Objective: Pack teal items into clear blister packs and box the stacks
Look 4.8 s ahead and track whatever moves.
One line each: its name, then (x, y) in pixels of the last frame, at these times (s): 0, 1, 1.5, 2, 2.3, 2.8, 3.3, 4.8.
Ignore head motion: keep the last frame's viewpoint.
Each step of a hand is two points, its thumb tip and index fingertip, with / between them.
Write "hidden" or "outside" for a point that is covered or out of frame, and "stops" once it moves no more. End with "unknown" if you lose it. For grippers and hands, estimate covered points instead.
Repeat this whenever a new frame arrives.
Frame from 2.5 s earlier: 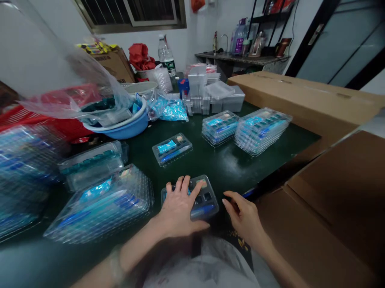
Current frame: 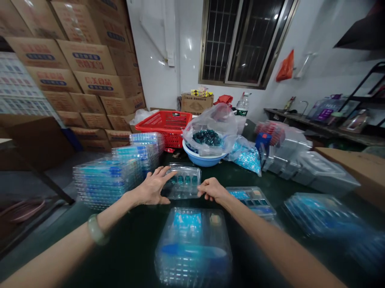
clear blister lid with teal items: (182, 182) (181, 181) (177, 180) (179, 180) (177, 175) (178, 181) (173, 181) (220, 178)
left hand: (168, 200)/(178, 172) (174, 176)/(174, 170) (175, 161)/(172, 167) (179, 161)/(175, 168) (179, 159)/(172, 167) (180, 164)/(172, 170) (177, 165)/(169, 171) (190, 142)/(211, 153)
right hand: (198, 187)/(199, 192) (200, 171)/(198, 173) (195, 175)/(197, 174) (195, 173)/(193, 162) (194, 169)/(192, 158) (193, 167)/(189, 166) unknown

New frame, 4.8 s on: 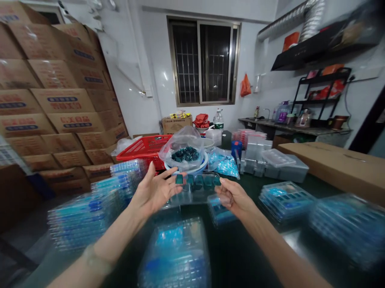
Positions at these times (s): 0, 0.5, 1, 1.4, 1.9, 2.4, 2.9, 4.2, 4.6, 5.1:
clear blister tray with blue pen: (176, 252) (176, 252) (176, 252) (176, 252) (176, 252) (176, 252) (176, 252) (177, 247) (181, 220) (232, 191)
clear blister lid with teal items: (196, 189) (164, 202) (154, 197) (149, 211) (166, 214) (171, 206) (175, 202) (177, 241) (181, 216) (232, 188)
right hand: (220, 179)/(222, 187) (194, 196)/(195, 200) (228, 206)/(225, 206) (213, 261)/(203, 263) (210, 265)/(200, 265) (213, 235)/(210, 213) (202, 213)/(202, 208) (212, 257)/(208, 233) (200, 272)/(196, 262) (190, 273)/(193, 259)

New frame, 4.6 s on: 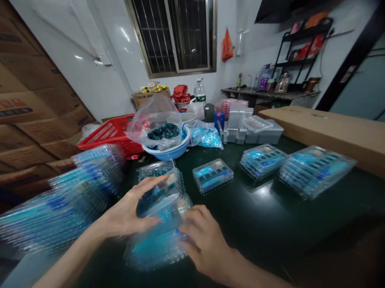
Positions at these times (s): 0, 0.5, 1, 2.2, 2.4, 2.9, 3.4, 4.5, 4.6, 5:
clear blister tray with blue pen: (159, 200) (214, 161) (213, 173) stops
clear blister lid with teal items: (159, 196) (214, 159) (213, 171) stops
clear blister tray with blue pen: (158, 238) (158, 238) (158, 238) outside outside outside outside outside outside (90, 276)
clear blister lid with teal items: (142, 199) (142, 199) (142, 199) (142, 199) (143, 205) (142, 201) (95, 225) outside outside (92, 272)
left hand: (161, 215)/(170, 175) (224, 171)/(216, 152) (207, 165)/(202, 152) unknown
right hand: (184, 240)/(179, 233) (176, 241)/(179, 229) (185, 239)/(182, 231) (168, 191)/(165, 189) (163, 192)/(167, 192) (159, 188)/(163, 188) (120, 202)/(131, 199) (126, 222)/(127, 219) (136, 220)/(136, 217) (178, 222)/(172, 217)

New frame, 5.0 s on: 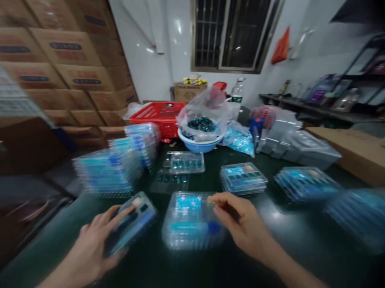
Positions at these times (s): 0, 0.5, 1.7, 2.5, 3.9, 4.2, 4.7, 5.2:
clear blister tray with blue pen: (129, 224) (249, 163) (243, 175) stops
clear blister lid with teal items: (129, 221) (250, 161) (243, 174) stops
clear blister tray with blue pen: (194, 214) (194, 214) (144, 195) (108, 249) (108, 256) (114, 254) (118, 249) (168, 180)
clear blister lid with teal items: (170, 182) (170, 182) (170, 182) (162, 184) (112, 245) (116, 246) (117, 245) (168, 178)
left hand: (123, 238)/(133, 205) (257, 180)/(253, 154) (141, 219)/(151, 180) (107, 268)/(109, 221) outside/(86, 238) (96, 282)/(92, 233) (113, 281)/(114, 229) (173, 193)/(174, 159)
right hand: (219, 211)/(213, 205) (251, 241)/(246, 232) (216, 202)/(209, 200) (163, 197)/(162, 198) (93, 232)/(93, 235) (96, 228)/(98, 231) (109, 234)/(105, 232) (249, 219)/(241, 213)

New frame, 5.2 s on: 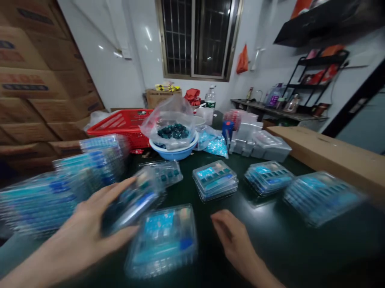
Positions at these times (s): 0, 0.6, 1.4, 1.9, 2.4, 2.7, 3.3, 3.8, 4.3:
clear blister tray with blue pen: (132, 202) (219, 171) (217, 176) stops
clear blister lid with teal items: (132, 198) (219, 170) (217, 175) stops
clear blister tray with blue pen: (164, 237) (164, 237) (133, 229) outside outside outside outside outside outside
clear blister lid with teal items: (165, 172) (165, 172) (165, 172) (163, 178) (161, 179) (154, 176) (151, 179) (108, 201) outside
left hand: (134, 217)/(134, 177) (229, 186)/(217, 155) (125, 260)/(136, 208) outside/(69, 272) (112, 247)/(123, 215) (148, 207)/(151, 185) (146, 183)/(147, 184) (63, 240)/(80, 198) unknown
right hand: (219, 225)/(211, 221) (232, 242)/(226, 236) (204, 225)/(196, 216) (170, 191)/(170, 193) (163, 188)/(165, 191) (158, 178)/(160, 181) (153, 178)/(154, 182) (109, 226)/(107, 232) outside

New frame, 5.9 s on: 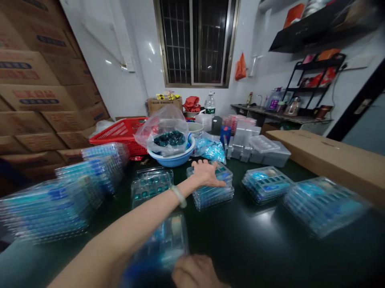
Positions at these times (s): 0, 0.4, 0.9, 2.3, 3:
clear blister tray with blue pen: (158, 250) (158, 250) (159, 241) outside outside
clear blister lid with teal items: (152, 186) (152, 186) (152, 186) (106, 216) outside
left hand: (231, 184)/(218, 163) (182, 252)/(189, 200) (153, 266)/(165, 216) (49, 263)/(47, 238) outside/(28, 264)
right hand: (183, 270)/(175, 272) (196, 249)/(192, 236) (188, 256)/(189, 227) (109, 236)/(113, 242) outside

